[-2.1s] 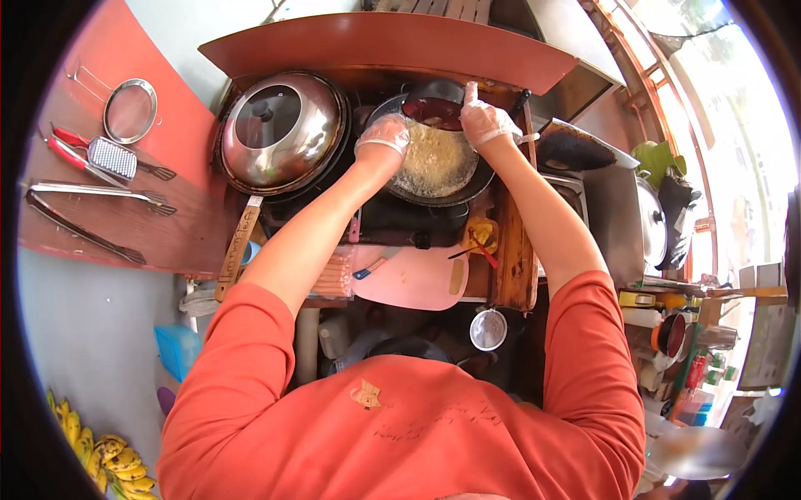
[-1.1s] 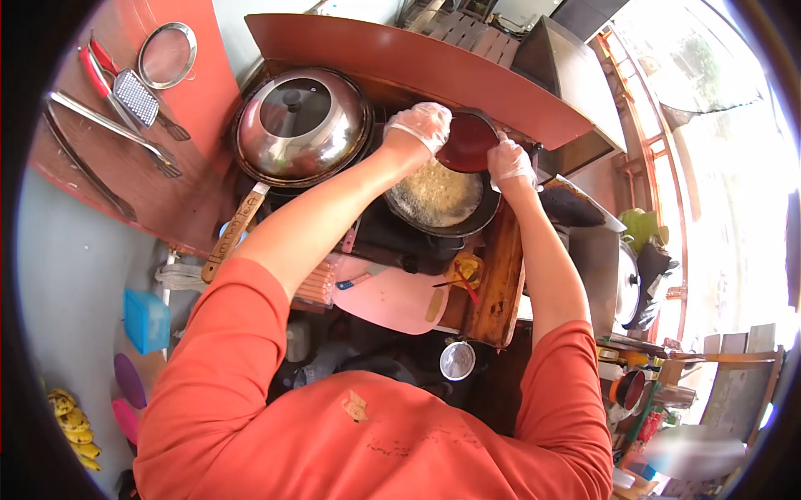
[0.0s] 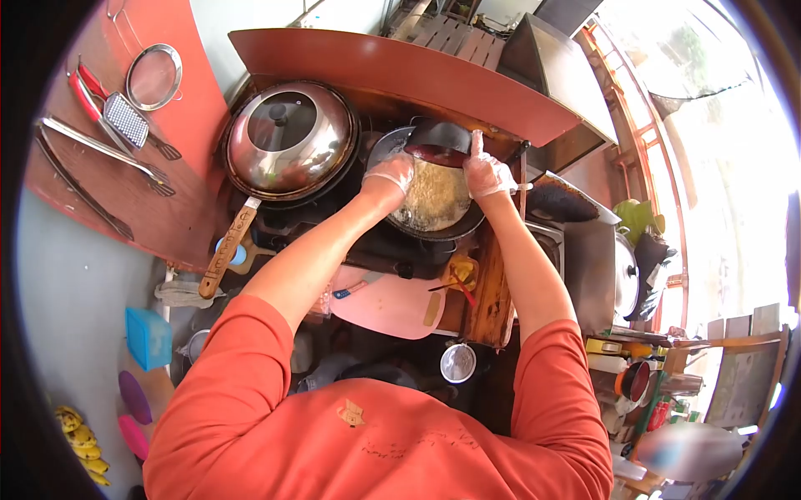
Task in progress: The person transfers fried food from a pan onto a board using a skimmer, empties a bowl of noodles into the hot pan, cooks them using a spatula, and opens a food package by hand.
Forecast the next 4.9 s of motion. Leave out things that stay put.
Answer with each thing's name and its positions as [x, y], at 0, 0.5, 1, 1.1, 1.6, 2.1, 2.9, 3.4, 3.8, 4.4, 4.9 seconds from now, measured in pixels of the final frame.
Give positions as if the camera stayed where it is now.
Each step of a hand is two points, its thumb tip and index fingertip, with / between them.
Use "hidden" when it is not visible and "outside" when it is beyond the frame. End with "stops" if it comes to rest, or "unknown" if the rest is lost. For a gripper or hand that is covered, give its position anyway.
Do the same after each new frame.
red bowl with dark outside: [439, 144] [443, 143] [446, 138] [447, 137] [450, 136] [461, 141] [411, 320] [410, 311] stops
small gold spoon: hidden hidden hidden hidden hidden hidden [395, 336] [397, 303] stops
metal spatula with pink handle: [355, 236] [355, 236] [355, 236] [355, 236] [355, 236] [355, 236] [355, 236] [355, 236] [352, 215] [345, 296] [359, 337]
left hand: [400, 167]/[403, 161] [400, 166]/[403, 162] [400, 160]/[403, 156] [402, 162]/[406, 157] [408, 162]/[407, 160] [417, 181]/[420, 170] [314, 294]/[311, 289] [334, 266]/[319, 271] [357, 240]/[351, 257] [311, 297]/[312, 312] [278, 338]/[284, 356]
right hand: [474, 165]/[483, 132] [481, 161]/[489, 132] [483, 161]/[491, 128] [483, 160]/[492, 128] [485, 162]/[498, 133] [489, 161]/[495, 155] [432, 346]/[431, 354] [408, 333]/[404, 333] [410, 343]/[407, 343] [429, 361]/[433, 369] [490, 318]/[489, 310]

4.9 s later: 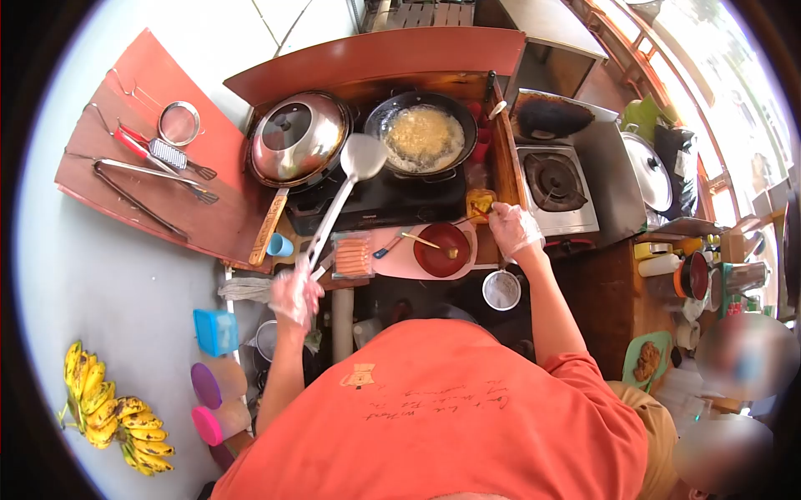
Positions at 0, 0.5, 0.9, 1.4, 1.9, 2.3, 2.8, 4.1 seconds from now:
metal spatula with pink handle: [335, 206] [367, 132] [372, 148] [376, 143] [375, 110] [389, 121] [362, 131] [378, 138]
left hand: [303, 260]/[312, 278] [356, 129]/[350, 135] [343, 153]/[346, 156] [354, 147]/[358, 151] [357, 120]/[355, 123] [367, 134]/[367, 135] [344, 134]/[337, 142] [347, 130]/[353, 136]

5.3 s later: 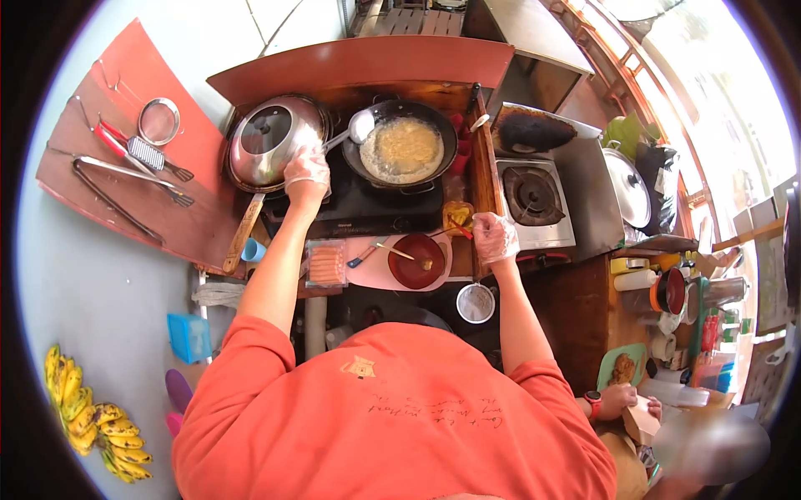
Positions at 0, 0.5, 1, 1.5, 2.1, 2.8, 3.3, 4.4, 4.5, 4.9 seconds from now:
metal spatula with pink handle: [335, 141] [363, 167] [369, 168] [352, 171] [352, 171] [352, 171] [361, 167] [371, 163] stops
long metal tongs: [120, 190] [120, 190] [120, 190] [120, 190] [99, 178] [552, 263] [592, 344] [646, 373] [651, 370] [647, 395]
left hand: [318, 151]/[318, 149] [332, 167]/[337, 171] [338, 169]/[335, 174] [214, 161]/[210, 170] [90, 193]/[90, 200] [504, 264]/[499, 253] [333, 179]/[327, 178] [349, 175]/[345, 177] stops
right hand: [479, 220]/[480, 219] [479, 221]/[481, 220] [484, 223]/[485, 228] [481, 220]/[481, 217] [476, 222]/[475, 221] [573, 264]/[579, 255] [654, 362]/[651, 361] [543, 363]/[548, 360] [561, 360]/[569, 359] [652, 308]/[660, 310]

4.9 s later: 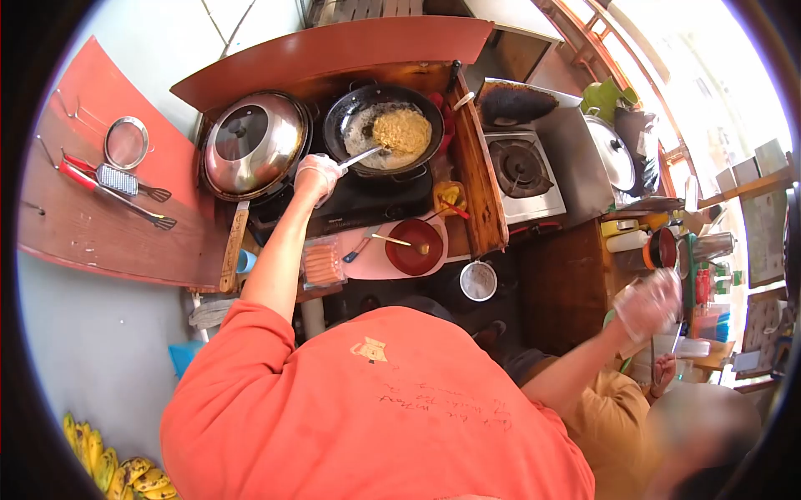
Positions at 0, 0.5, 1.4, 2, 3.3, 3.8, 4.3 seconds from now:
metal spatula with pink handle: [359, 157] [358, 157] [393, 147] [333, 151] [361, 154] [356, 152] [351, 157]
left hand: [334, 173]/[334, 174] [332, 175]/[329, 178] [371, 174]/[370, 165] [311, 156]/[301, 158] [333, 167]/[334, 172] [332, 172]/[329, 173] [337, 209]/[336, 199]
right hand: [658, 273]/[665, 274] [490, 198]/[497, 184] [490, 199]/[498, 181] [489, 199]/[498, 180] [417, 277]/[417, 283] [418, 267]/[417, 270] [423, 265]/[423, 267]

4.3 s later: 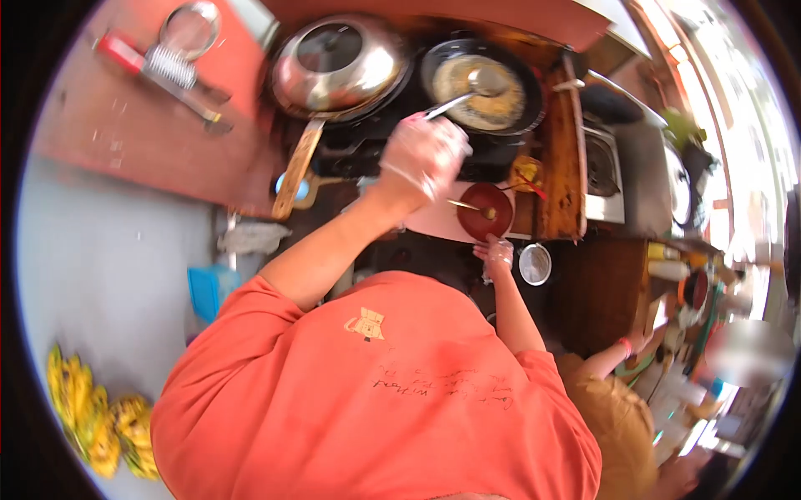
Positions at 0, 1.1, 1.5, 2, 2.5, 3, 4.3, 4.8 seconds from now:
red bowl with dark outside: [484, 211] [357, 364] [331, 411] [400, 413] [409, 408] hidden hidden hidden
small gold spoon: [471, 207] [370, 367] [345, 407] [409, 410] [416, 404] hidden hidden hidden
clear printed plastic food package: hidden hidden hidden hidden hidden hidden [461, 251] [492, 208]
left hand: [455, 154]/[456, 144] [359, 377]/[360, 378] [356, 414]/[350, 417] [422, 411]/[416, 417] [422, 408]/[428, 411] [313, 407]/[317, 407] [441, 290]/[437, 279] [464, 199]/[470, 188]
right hand: [488, 234]/[486, 236] [381, 337]/[375, 324] [383, 322]/[376, 312] [353, 349]/[353, 343] [367, 339]/[366, 331] [369, 326]/[366, 318] [473, 235]/[451, 233] [505, 207]/[489, 197]

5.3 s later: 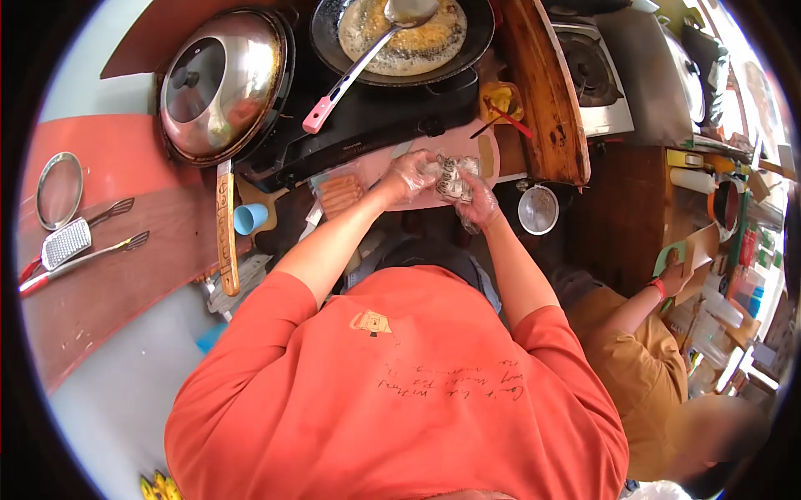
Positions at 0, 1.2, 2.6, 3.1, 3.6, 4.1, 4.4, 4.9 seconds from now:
clear printed plastic food package: [453, 179] [452, 173] [476, 161] [480, 171] [476, 180] [482, 177] [478, 171] [479, 168]
left hand: [436, 179]/[436, 164] [441, 177]/[442, 160] [427, 159]/[415, 145] [407, 177]/[396, 152] [454, 182]/[456, 180] [467, 188]/[470, 172] [468, 182]/[470, 159] [477, 179]/[480, 165]
right hand: [463, 168]/[450, 165] [455, 172]/[453, 164] [483, 159]/[486, 151] [488, 171]/[490, 167] [490, 168]/[480, 164] [500, 156]/[483, 158] [491, 164]/[489, 169] [491, 163]/[490, 158]

